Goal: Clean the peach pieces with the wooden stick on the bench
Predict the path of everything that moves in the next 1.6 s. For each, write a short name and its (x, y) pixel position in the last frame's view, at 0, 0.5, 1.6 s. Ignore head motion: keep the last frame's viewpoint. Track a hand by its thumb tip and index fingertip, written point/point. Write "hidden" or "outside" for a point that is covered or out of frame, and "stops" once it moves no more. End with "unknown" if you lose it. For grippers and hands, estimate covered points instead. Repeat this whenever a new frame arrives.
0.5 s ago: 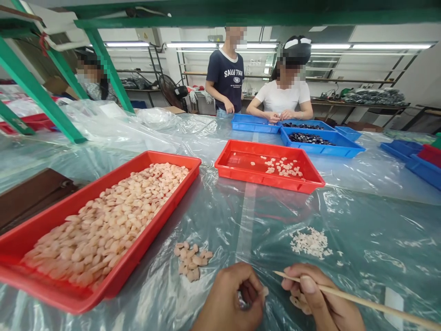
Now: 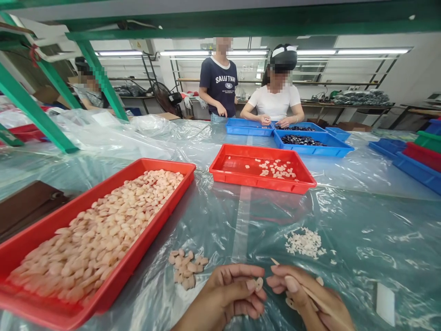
wooden stick: hidden (299, 291) (334, 293)
left hand: (263, 281)/(266, 275) (269, 288)/(258, 287) (199, 256)/(206, 267)

